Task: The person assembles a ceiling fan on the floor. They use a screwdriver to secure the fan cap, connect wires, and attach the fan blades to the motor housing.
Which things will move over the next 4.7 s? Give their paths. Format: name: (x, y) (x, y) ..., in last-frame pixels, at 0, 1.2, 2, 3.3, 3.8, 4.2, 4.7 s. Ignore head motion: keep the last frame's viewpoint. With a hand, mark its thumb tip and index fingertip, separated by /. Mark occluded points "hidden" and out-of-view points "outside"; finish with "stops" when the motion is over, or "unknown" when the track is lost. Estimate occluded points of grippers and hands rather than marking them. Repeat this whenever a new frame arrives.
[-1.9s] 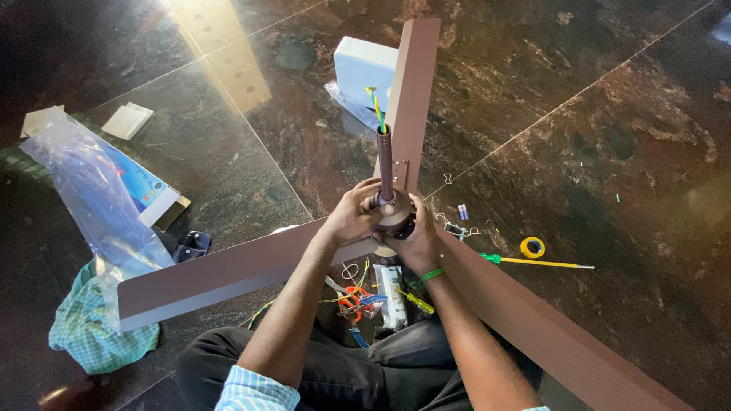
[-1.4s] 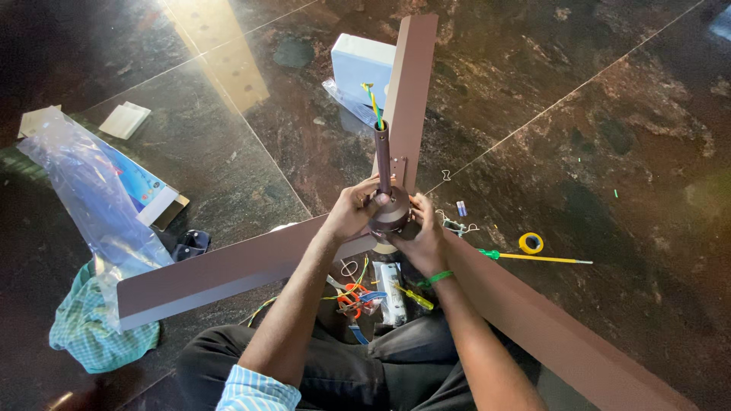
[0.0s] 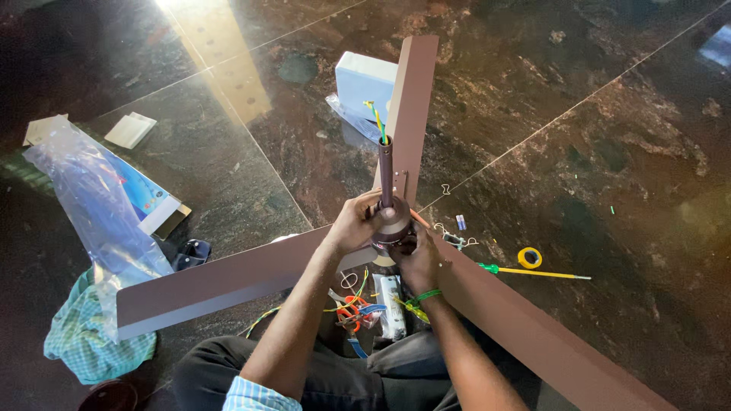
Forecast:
short yellow-handled screwdriver: (412, 309) (412, 309) (412, 309) (399, 301) (404, 297) (415, 268) (410, 231)
left hand: (392, 214)/(393, 197) (390, 212)/(394, 198) (390, 224)/(393, 196) (391, 245)/(392, 194) stops
right hand: (389, 248)/(408, 223) (393, 247)/(406, 225) (392, 247)/(406, 223) (403, 308)/(405, 303) (410, 309)/(412, 299) (408, 275)/(418, 271) (411, 238)/(415, 228)

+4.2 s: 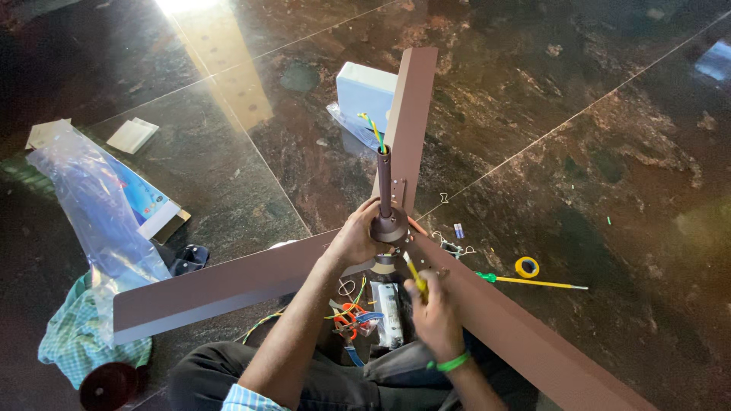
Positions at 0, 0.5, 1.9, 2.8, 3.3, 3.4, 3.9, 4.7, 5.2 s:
short yellow-handled screwdriver: (416, 276) (411, 239) stops
left hand: (391, 252)/(395, 205) (391, 251)/(395, 204) (392, 252)/(395, 205) (391, 253)/(395, 207) (390, 252)/(396, 207) (391, 253)/(396, 208) (392, 253)/(396, 209) (393, 228)/(396, 202) (391, 228)/(393, 206)
right hand: (408, 283)/(419, 278) (412, 246)/(416, 235) (408, 239)/(413, 236) (405, 237)/(418, 237) (402, 238)/(413, 234) (404, 237)/(413, 231) (402, 240)/(409, 235) (408, 240)/(415, 233) (405, 240)/(413, 230)

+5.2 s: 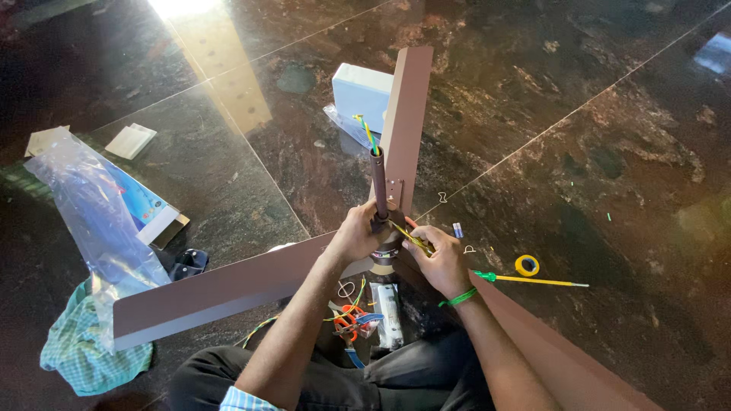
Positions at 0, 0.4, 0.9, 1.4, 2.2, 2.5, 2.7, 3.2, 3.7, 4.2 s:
right hand: (405, 243)/(413, 234) (407, 244)/(412, 235) (408, 244)/(410, 226) (404, 245)/(413, 239) (400, 243)/(405, 243) (398, 245)/(404, 244) (396, 245)/(403, 247) (397, 247)/(404, 248) (394, 246)/(404, 250) (401, 246)/(411, 243)

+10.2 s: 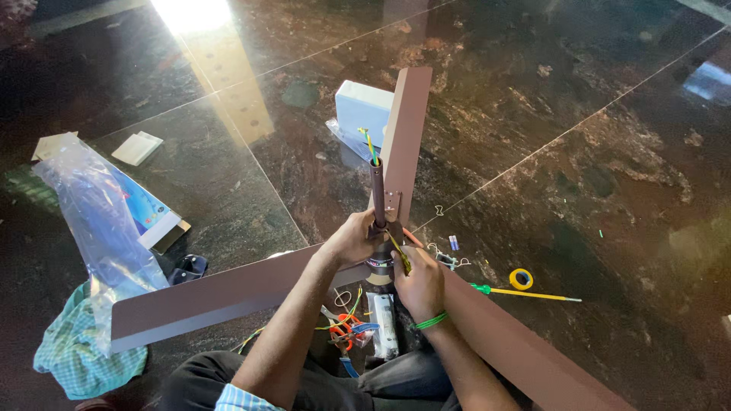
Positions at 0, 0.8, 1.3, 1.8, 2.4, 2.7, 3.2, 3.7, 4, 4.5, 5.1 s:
right hand: (394, 253)/(400, 250) (395, 253)/(402, 247) (395, 254)/(402, 248) (394, 254)/(401, 248) (393, 252)/(399, 245) (394, 251)/(399, 247) (397, 249)/(398, 248) (407, 245)/(401, 236) (398, 250)/(405, 249) (396, 251)/(399, 245) (400, 244)/(396, 249)

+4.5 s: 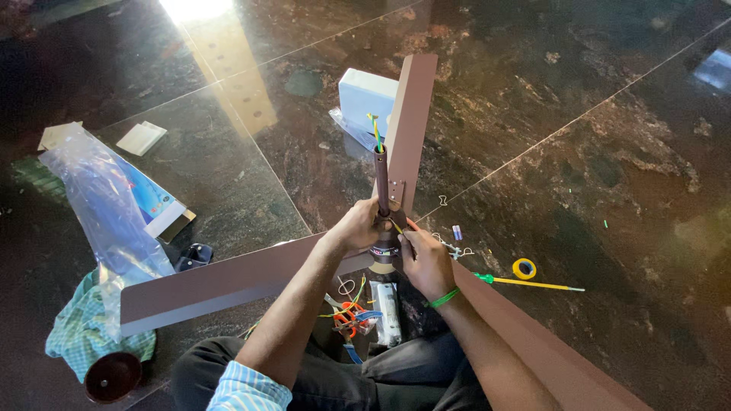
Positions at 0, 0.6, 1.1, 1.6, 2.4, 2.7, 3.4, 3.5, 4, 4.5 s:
short yellow-handled screwdriver: (401, 233) (402, 231) (406, 272) (400, 301) (406, 299) (411, 315) stops
left hand: (388, 224)/(395, 207) (390, 226)/(395, 205) (385, 238)/(383, 191) (401, 249)/(373, 199) (369, 231)/(343, 200) (367, 266)/(363, 254) (331, 284)/(332, 272) (316, 280)/(316, 268) (265, 288)/(265, 274) (259, 286)/(260, 274)
right hand: (401, 239)/(404, 233) (405, 233)/(401, 238) (405, 270)/(409, 273) (400, 303)/(404, 294) (405, 303)/(412, 293) (384, 311)/(385, 303) (321, 274)/(321, 256) (303, 279)/(300, 262) (259, 281)/(252, 272) (258, 278)/(247, 268)

